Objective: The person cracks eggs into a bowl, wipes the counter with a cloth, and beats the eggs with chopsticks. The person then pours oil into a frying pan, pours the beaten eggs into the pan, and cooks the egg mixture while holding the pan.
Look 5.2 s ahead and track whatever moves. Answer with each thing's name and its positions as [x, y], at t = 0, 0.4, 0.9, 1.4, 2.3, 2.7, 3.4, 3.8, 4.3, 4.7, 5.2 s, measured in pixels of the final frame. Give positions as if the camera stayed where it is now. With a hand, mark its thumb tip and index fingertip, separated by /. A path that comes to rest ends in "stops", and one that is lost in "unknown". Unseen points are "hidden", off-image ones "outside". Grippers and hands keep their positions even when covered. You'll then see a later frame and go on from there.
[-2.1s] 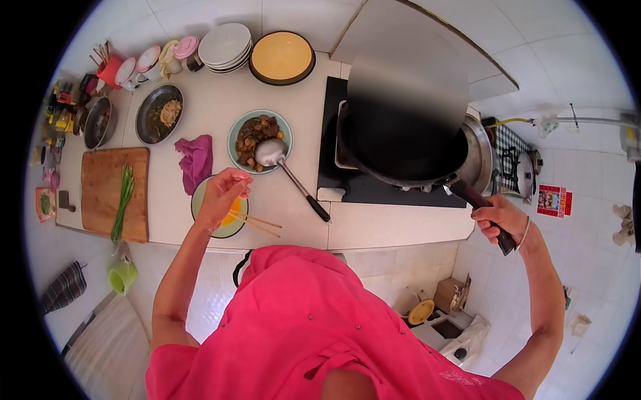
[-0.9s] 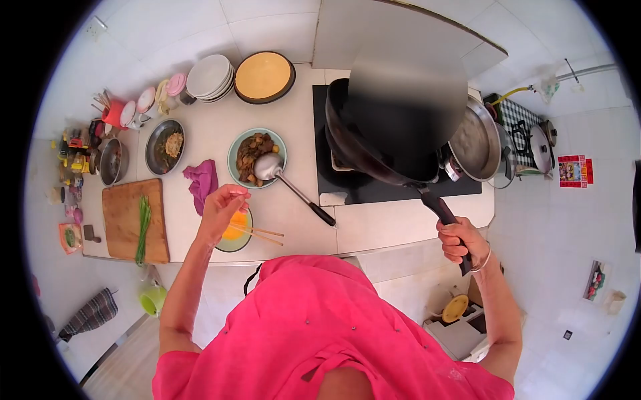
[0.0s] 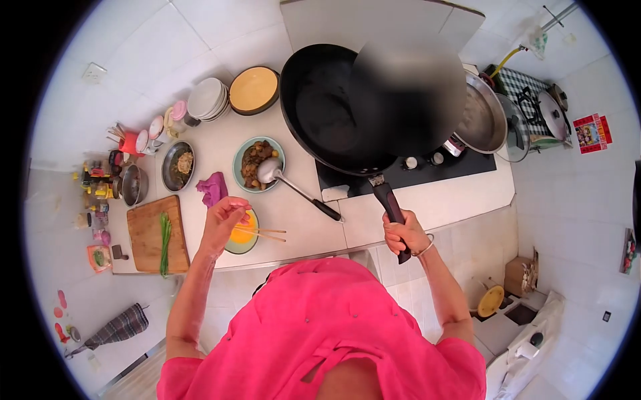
black frying pan with long handle: [349, 110] [344, 105] [344, 102] [344, 101] [348, 105] [348, 121] [337, 118] [343, 122] [344, 122] [341, 115] [335, 100]
light green bowl with dark rim: [237, 228] [237, 228] [237, 228] [237, 228] [237, 228] [237, 228] [237, 228] [237, 226] [234, 218] [232, 202] [238, 201]
pair of wooden chopsticks: [260, 233] [260, 233] [260, 233] [260, 233] [260, 233] [260, 233] [260, 233] [256, 230] [253, 228] [254, 217] [260, 217]
left hand: [243, 209]/[247, 204] [243, 219]/[246, 213] [245, 225]/[248, 220] [245, 223]/[247, 217] [234, 218]/[237, 213] [210, 219]/[214, 216] [222, 238]/[226, 235] [230, 240]/[237, 233] [222, 231]/[229, 224] [215, 215]/[226, 206] [218, 213]/[230, 205]
right hand: [386, 226]/[388, 225] [375, 227]/[378, 225] [369, 225]/[373, 222] [371, 225]/[374, 220] [373, 219]/[377, 218] [364, 221]/[367, 223] [359, 209]/[360, 210] [353, 207]/[355, 208] [351, 201]/[354, 207] [351, 204]/[356, 206] [377, 195]/[381, 198]

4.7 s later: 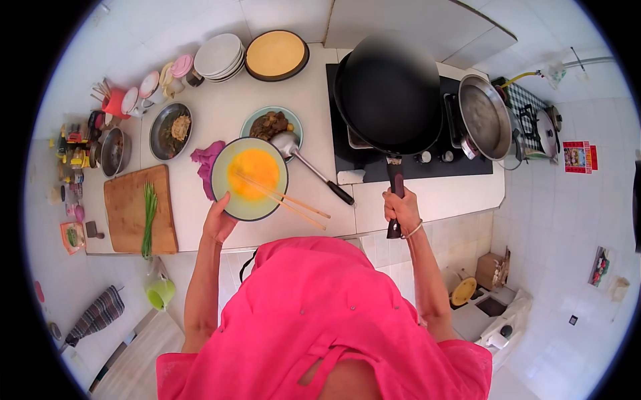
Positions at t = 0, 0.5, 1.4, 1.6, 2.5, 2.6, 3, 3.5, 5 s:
black frying pan with long handle: [389, 103] [404, 90] [407, 99] [408, 96] [408, 92] [408, 96] [406, 100] [408, 105] [425, 85]
light green bowl with dark rim: [249, 179] [259, 178] [271, 182] [274, 178] [286, 159] [291, 152] [324, 126] [345, 119] [294, 130]
pair of wooden chopsticks: [282, 199] [291, 201] [301, 203] [304, 199] [317, 185] [323, 180] [357, 156] [379, 152] [339, 163]
left hand: [227, 193]/[238, 183] [233, 191]/[244, 182] [244, 194]/[256, 184] unknown
right hand: [386, 194]/[390, 197] [428, 192]/[429, 195] [458, 193]/[462, 193] [449, 195]/[453, 196] [400, 185]/[403, 187] [398, 186]/[401, 189] [393, 192]/[395, 193] [392, 194]/[394, 195] [414, 185]/[413, 184]

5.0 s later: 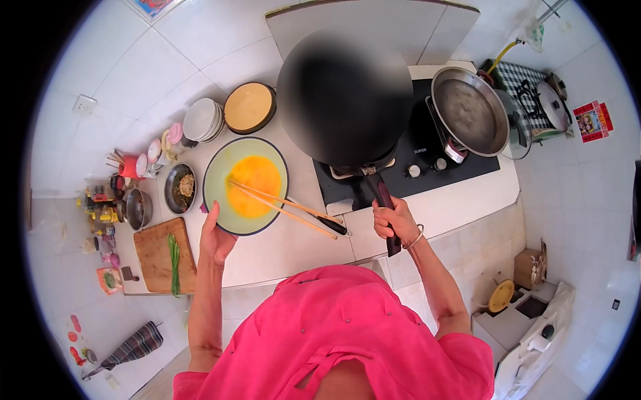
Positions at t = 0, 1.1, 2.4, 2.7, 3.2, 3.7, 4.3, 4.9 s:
black frying pan with long handle: [351, 108] [351, 104] [350, 127] [350, 127] [357, 124] [363, 126] stops
light green bowl with dark rim: [246, 186] hidden [300, 163] [308, 156] [289, 149] [289, 146] [317, 137] [330, 128]
pair of wooden chopsticks: [285, 207] hidden [337, 183] [344, 176] [326, 168] [325, 165] [340, 139] [377, 130]
right hand: [376, 211]/[376, 209] [370, 208]/[374, 208] [374, 218]/[385, 209] [367, 207]/[379, 178] [375, 215]/[379, 218] [378, 213]/[384, 216] [366, 138]/[362, 133] [396, 114]/[388, 118]

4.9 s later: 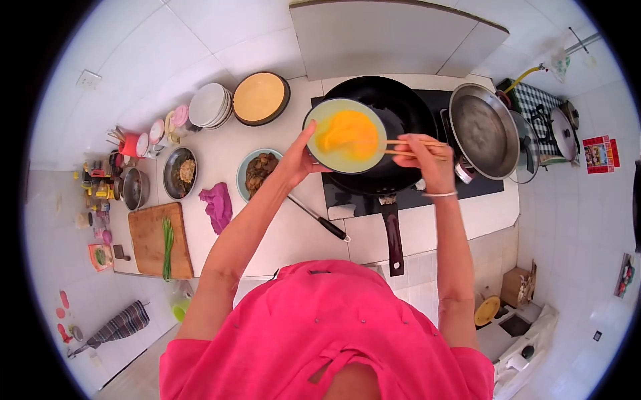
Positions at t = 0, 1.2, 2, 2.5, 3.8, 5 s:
light green bowl with dark rim: [346, 136] [351, 124] [363, 117] [375, 113] [364, 125] [312, 132]
pair of wooden chopsticks: [396, 147] [415, 136] [415, 135] [423, 132] [429, 166] [297, 164]
left hand: [313, 121]/[328, 125] [326, 105]/[333, 114] [359, 105]/[342, 101] [377, 117]/[360, 89] [367, 129]/[356, 97] [305, 147]/[298, 128]
right hand: [418, 134]/[409, 136] [429, 131]/[421, 130] [433, 129]/[426, 129] [437, 128]/[434, 125] [443, 167]/[438, 166] [309, 192]/[294, 180]

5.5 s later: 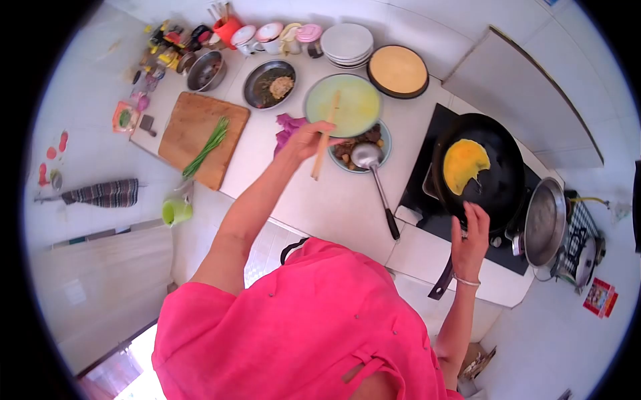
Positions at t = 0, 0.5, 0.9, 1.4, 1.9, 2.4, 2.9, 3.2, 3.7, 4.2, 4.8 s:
light green bowl with dark rim: [343, 105] [316, 97] stops
pair of wooden chopsticks: [325, 136] [306, 118] [311, 115] stops
left hand: [333, 125]/[338, 118] [308, 111]/[309, 109] [314, 108]/[313, 105] [313, 104]/[313, 102] [307, 104]/[308, 106] [291, 121]/[289, 120] [325, 202]/[321, 193] [326, 212]/[324, 193] [327, 213]/[325, 185] stops
right hand: [456, 221]/[467, 207] [441, 257]/[443, 265] [440, 259]/[442, 264] unknown

